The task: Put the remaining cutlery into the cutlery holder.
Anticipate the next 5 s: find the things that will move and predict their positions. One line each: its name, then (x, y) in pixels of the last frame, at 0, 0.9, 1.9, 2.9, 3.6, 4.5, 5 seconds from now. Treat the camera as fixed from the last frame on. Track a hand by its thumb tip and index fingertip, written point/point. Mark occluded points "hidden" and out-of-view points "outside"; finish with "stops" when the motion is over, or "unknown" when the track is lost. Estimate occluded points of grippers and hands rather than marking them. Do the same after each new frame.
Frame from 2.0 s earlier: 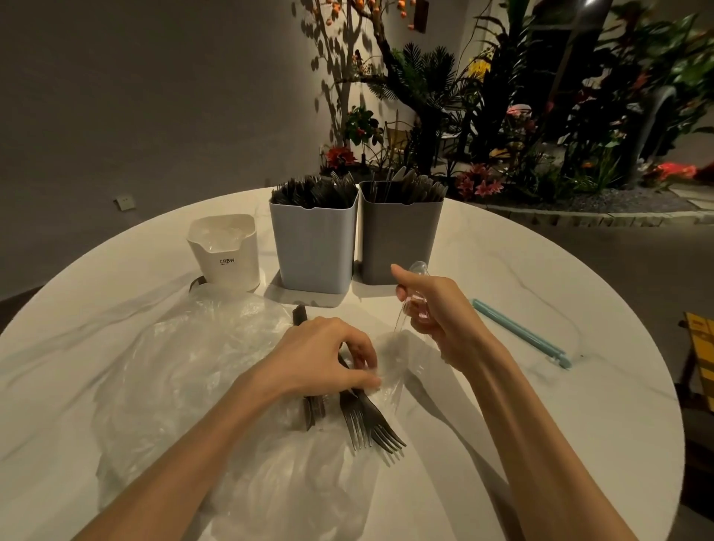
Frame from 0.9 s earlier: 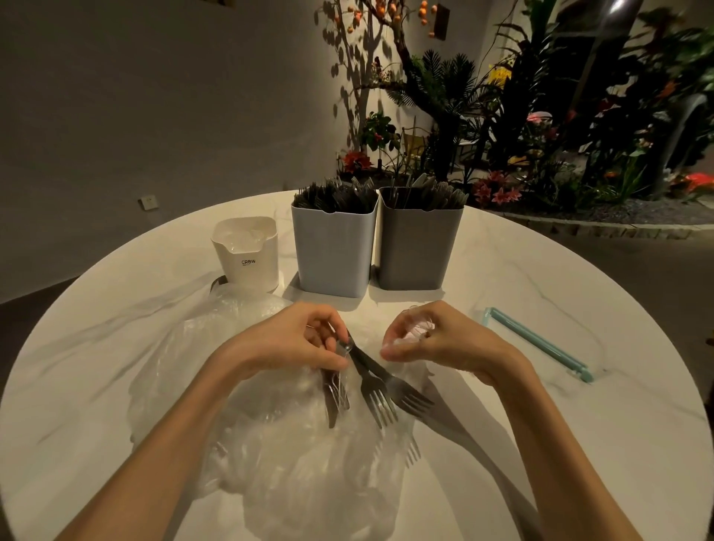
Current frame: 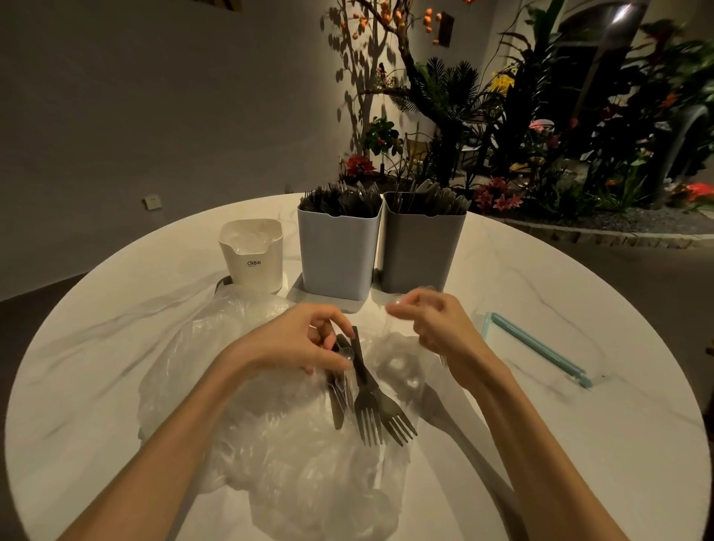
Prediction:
bunch of clear plastic cutlery: (415, 303) hidden (402, 306) (422, 312) (416, 328) (420, 365) (394, 315)
black plastic fork: (364, 390) (364, 400) (364, 400) (364, 400) (364, 400) (361, 368) (323, 371)
small clear plastic spoon: hidden (342, 349) (342, 335) (336, 292) hidden hidden hidden
left hand: (355, 362)/(355, 339) (325, 340)/(324, 351) (350, 310)/(348, 306) (328, 259)/(327, 254) (360, 402)/(356, 389) (340, 356)/(338, 348) (330, 325)/(325, 322)
right hand: (384, 302)/(391, 310) (313, 372)/(353, 349) (371, 304)/(363, 310) (379, 268)/(381, 287) (371, 300)/(367, 307) (332, 335)/(336, 341) (341, 314)/(341, 299)

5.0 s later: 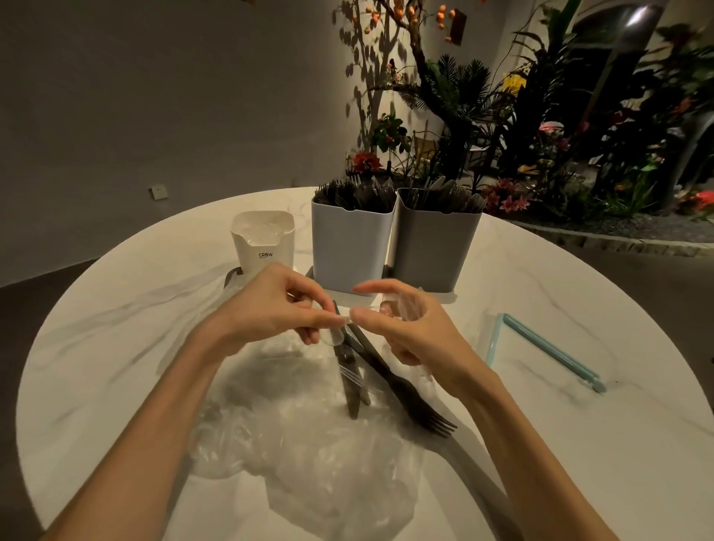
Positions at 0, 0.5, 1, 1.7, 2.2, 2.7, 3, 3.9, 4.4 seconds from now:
bunch of clear plastic cutlery: (408, 311) (416, 309) (409, 300) (451, 313) (422, 329) (409, 329) (411, 325) (422, 322) (425, 320)
black plastic fork: (337, 363) (300, 363) stops
small clear plastic fork: (349, 375) (349, 375) (349, 375) (339, 360) (309, 363) (304, 356) hidden hidden hidden
left hand: (342, 319)/(337, 316) (357, 304)/(365, 285) (378, 291)/(392, 289) (336, 362)/(321, 357) (315, 351)/(312, 334) (330, 334)/(318, 337) (381, 321)/(385, 317) (431, 357)/(418, 322) (424, 356)/(421, 345)
right hand: (355, 308)/(354, 293) (389, 263)/(386, 288) (365, 277)/(366, 286) (413, 281)/(406, 279) (379, 288)/(364, 304) (378, 276)/(367, 292) (390, 254)/(382, 291) (415, 262)/(410, 294) (433, 256)/(414, 298)

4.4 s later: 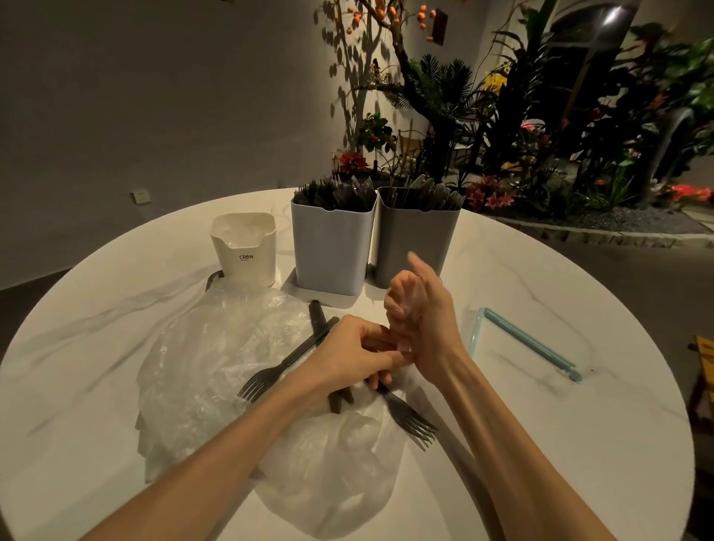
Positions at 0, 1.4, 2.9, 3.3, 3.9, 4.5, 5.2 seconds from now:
bunch of clear plastic cutlery: (407, 318) (400, 336) (387, 324) (355, 270) (228, 196) (242, 203) hidden
right hand: (412, 254)/(395, 297) (393, 266)/(386, 300) (345, 306)/(348, 310) (336, 213)/(340, 246) (218, 147)/(239, 167) (238, 172)/(257, 188) (220, 225)/(228, 241)

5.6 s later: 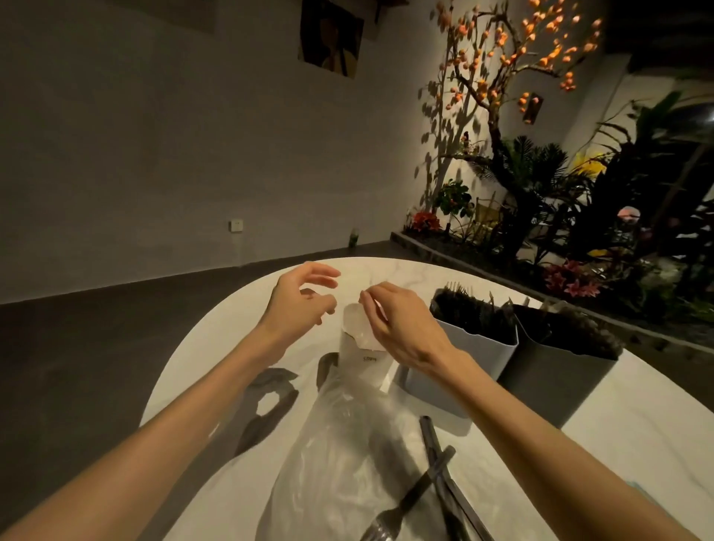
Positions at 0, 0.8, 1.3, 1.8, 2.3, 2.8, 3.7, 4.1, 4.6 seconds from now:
black plastic fork: (462, 500) (462, 497) (416, 435) (501, 452) (477, 392) (457, 363) (464, 287) (481, 256) (466, 263)
black plastic fork: (411, 498) outside outside outside outside outside (608, 286) (578, 245) (558, 250)
pair of black plastic knives: (441, 480) (441, 480) (441, 480) (419, 486) (433, 391) (455, 375) (445, 275) (422, 276) (414, 291)
left hand: (334, 297)/(338, 275) (432, 524)/(424, 491) (454, 476)/(454, 498) (444, 494)/(455, 485) (504, 419)/(504, 438) (545, 390)/(564, 410) (526, 277)/(514, 291) (468, 272)/(481, 281) (457, 286)/(469, 291)
right hand: (363, 294)/(368, 315) (478, 510)/(486, 496) (438, 432)/(446, 467) (511, 441)/(503, 467) (561, 397)/(545, 417) (577, 480)/(553, 419) (548, 246)/(533, 235) (540, 222)/(540, 211) (508, 246)/(509, 238)

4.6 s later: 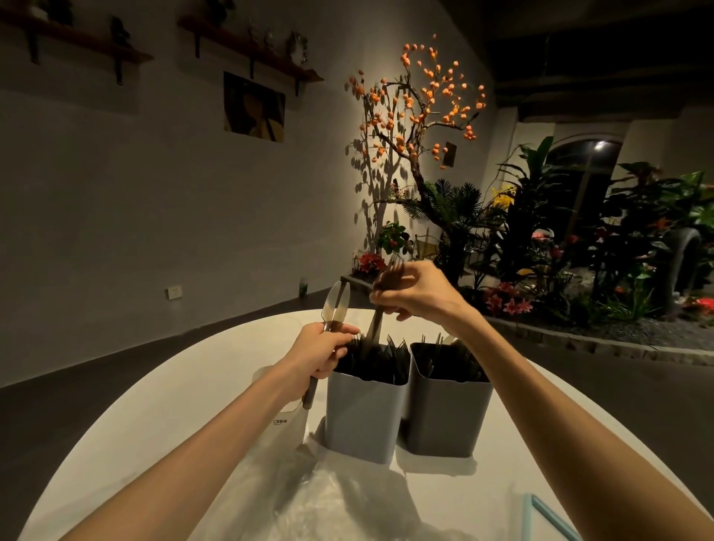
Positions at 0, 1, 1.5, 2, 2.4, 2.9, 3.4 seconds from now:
black plastic fork: (382, 303) (396, 315) (393, 334) hidden hidden hidden hidden
black plastic fork: (377, 303) (393, 315) (388, 334) hidden hidden hidden hidden
pair of black plastic knives: (326, 340) (366, 351) (344, 346) (359, 349) (490, 315) hidden hidden
left hand: (347, 334)/(358, 336) (396, 348)/(394, 349) (364, 348)/(369, 340) (365, 332)/(372, 342) (469, 314)/(473, 330) (422, 335)/(433, 323) (406, 395)/(429, 393)
right hand: (376, 295)/(378, 287) (390, 315)/(387, 303) (373, 350)/(377, 310) (395, 336)/(386, 322) (477, 210)/(468, 247) (441, 313)/(430, 315) (436, 390)/(417, 390)

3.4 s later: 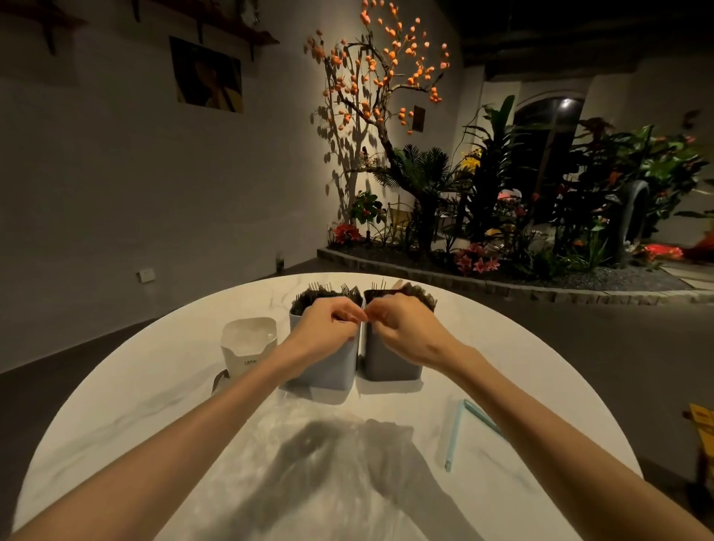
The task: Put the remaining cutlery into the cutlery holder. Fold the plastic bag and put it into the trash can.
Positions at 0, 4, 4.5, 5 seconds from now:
translucent plastic bag: (301, 469) (267, 469) (279, 455) (267, 464)
left hand: (352, 326)/(369, 321) (191, 437)/(179, 445) (202, 392)/(216, 399) (177, 389)/(188, 399)

